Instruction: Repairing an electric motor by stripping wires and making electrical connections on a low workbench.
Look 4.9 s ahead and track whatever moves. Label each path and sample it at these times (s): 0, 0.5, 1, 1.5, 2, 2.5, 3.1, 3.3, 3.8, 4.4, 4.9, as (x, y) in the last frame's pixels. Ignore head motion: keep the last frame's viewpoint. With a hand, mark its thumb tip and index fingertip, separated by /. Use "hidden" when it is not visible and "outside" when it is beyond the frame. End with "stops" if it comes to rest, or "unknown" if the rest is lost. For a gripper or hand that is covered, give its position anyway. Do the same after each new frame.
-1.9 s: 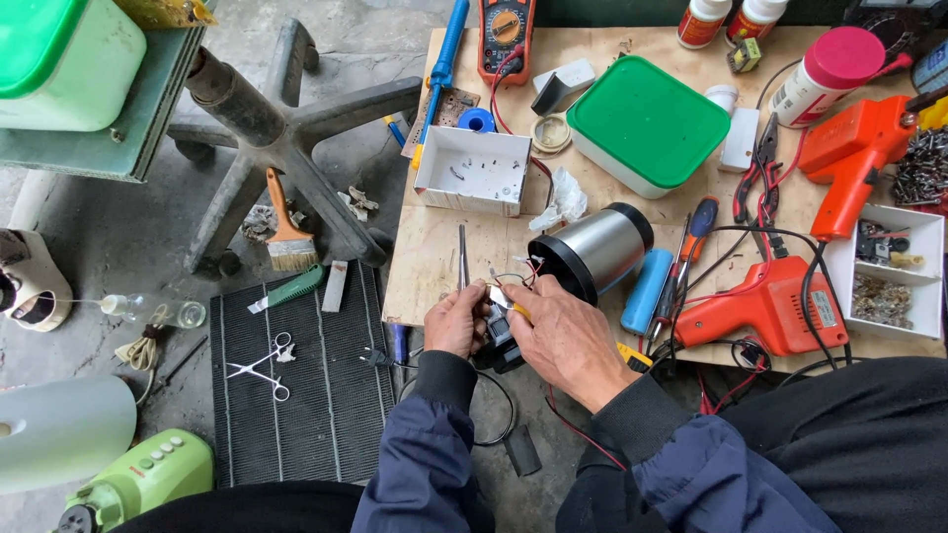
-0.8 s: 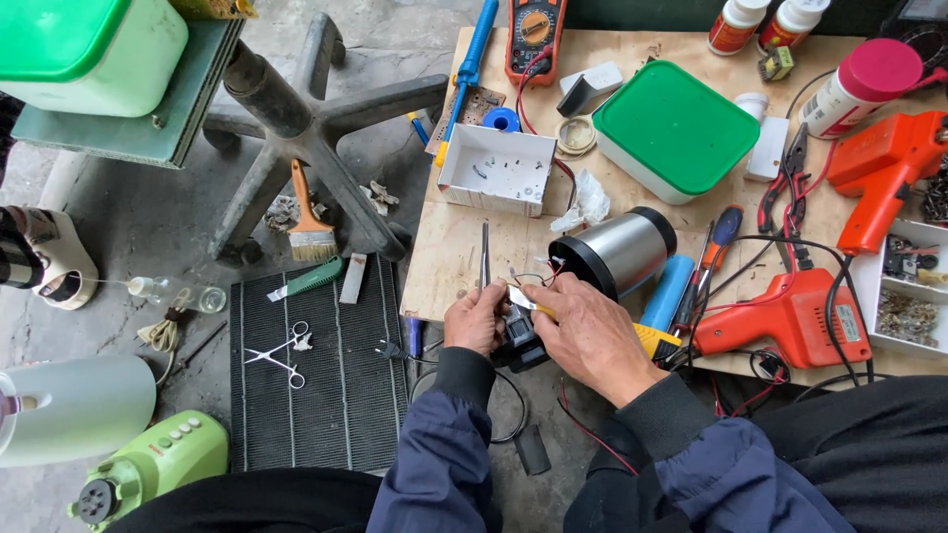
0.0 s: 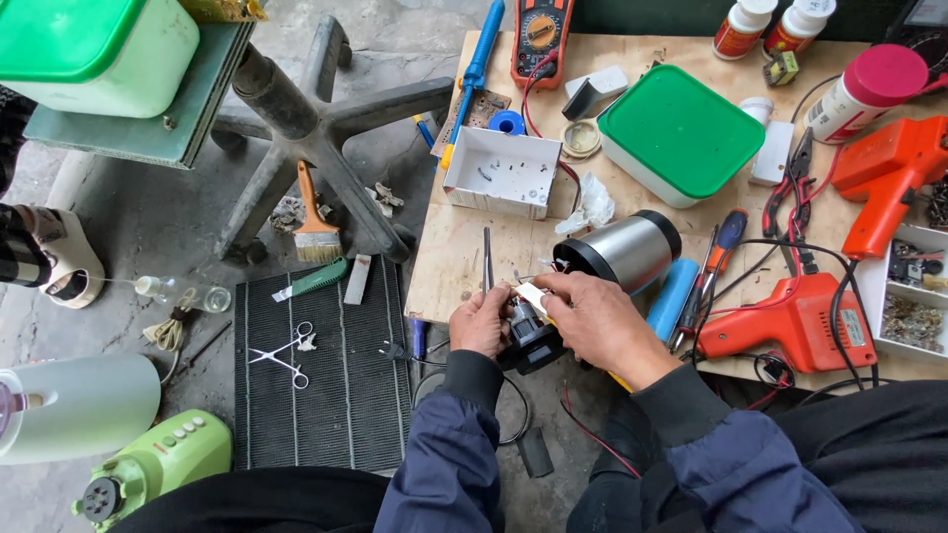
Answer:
yellow utility knife: (545, 312) (540, 301) stops
right hand: (546, 297)/(533, 280) (543, 296)/(530, 282) (545, 298)/(529, 285) (544, 296)/(530, 282) (535, 293)/(530, 283) (529, 290)/(528, 283) (526, 293)/(528, 287) (526, 294)/(529, 285) (528, 294)/(530, 284) stops

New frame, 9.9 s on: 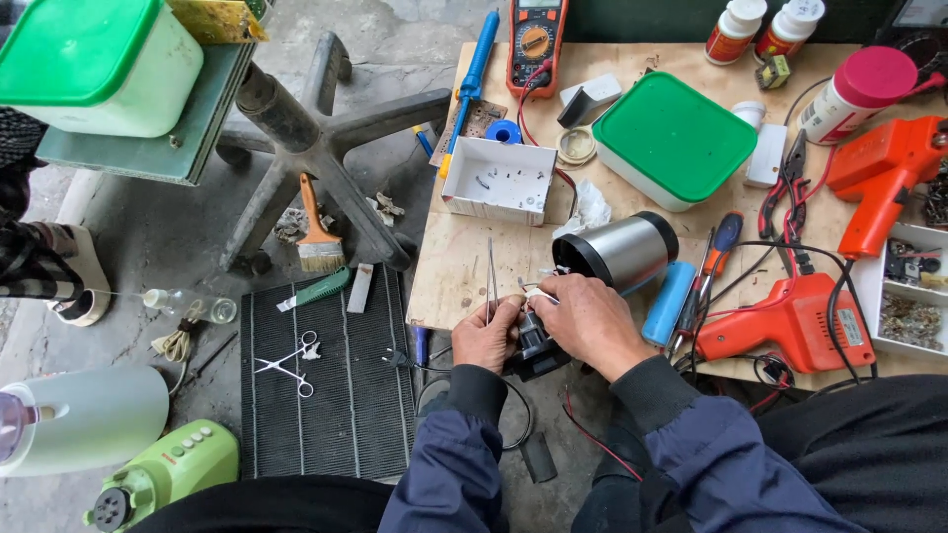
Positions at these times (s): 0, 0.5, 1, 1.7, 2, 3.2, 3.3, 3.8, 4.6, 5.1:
yellow utility knife: (542, 295) (542, 296) (543, 296) (543, 296) (543, 296) (543, 297) (543, 297) (545, 293) (675, 97) (713, 152)
right hand: (534, 297)/(535, 295) (535, 298)/(536, 292) (536, 297)/(534, 294) (538, 297)/(536, 291) (538, 298)/(537, 289) (538, 299)/(537, 294) (537, 299)/(537, 292) (537, 297)/(537, 289) (669, 95)/(674, 101) (559, 267)/(546, 257)

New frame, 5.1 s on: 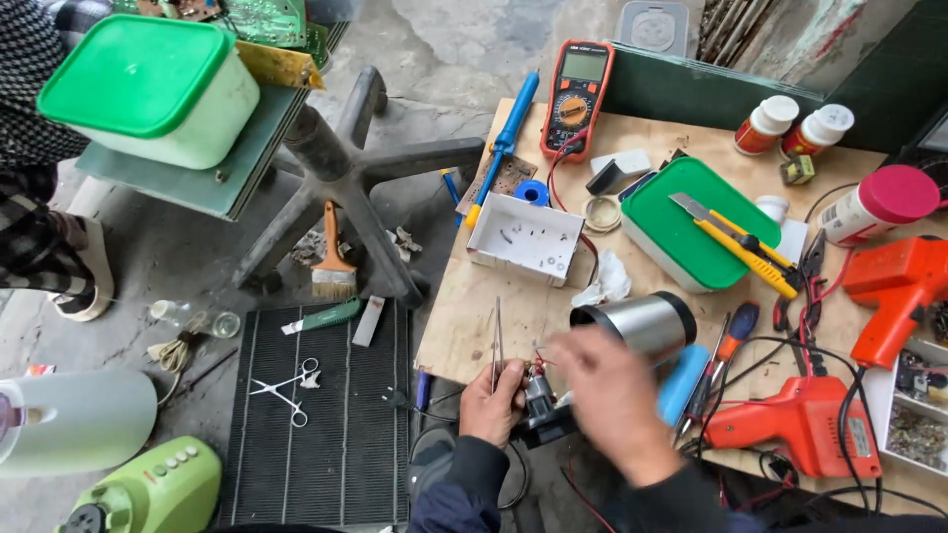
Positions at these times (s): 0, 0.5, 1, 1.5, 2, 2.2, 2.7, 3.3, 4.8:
metal tweezers: (496, 343) (500, 343) (474, 364) (462, 368) (450, 372) (446, 389) (453, 396) (459, 402) (465, 393)
left hand: (517, 363)/(523, 377) (524, 365)/(528, 371) (495, 371)/(503, 366) (470, 376)/(493, 369) (484, 381)/(493, 377) (508, 387)/(506, 378) (508, 390)/(508, 380) (517, 389)/(514, 388) (502, 376)/(495, 362)
right hand: (580, 345)/(567, 330) (530, 366)/(531, 363) (554, 366)/(554, 363) stops

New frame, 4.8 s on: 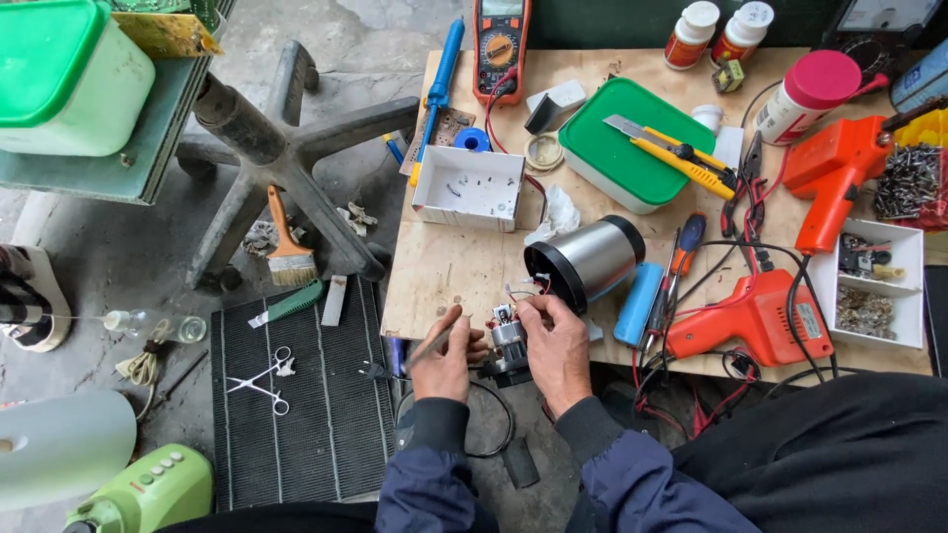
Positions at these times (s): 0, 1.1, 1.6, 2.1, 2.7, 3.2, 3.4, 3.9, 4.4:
left hand: (465, 319)/(460, 308) (464, 319)/(457, 311) (478, 325)/(477, 329) (484, 315)/(483, 313) (471, 316)/(475, 316) stops

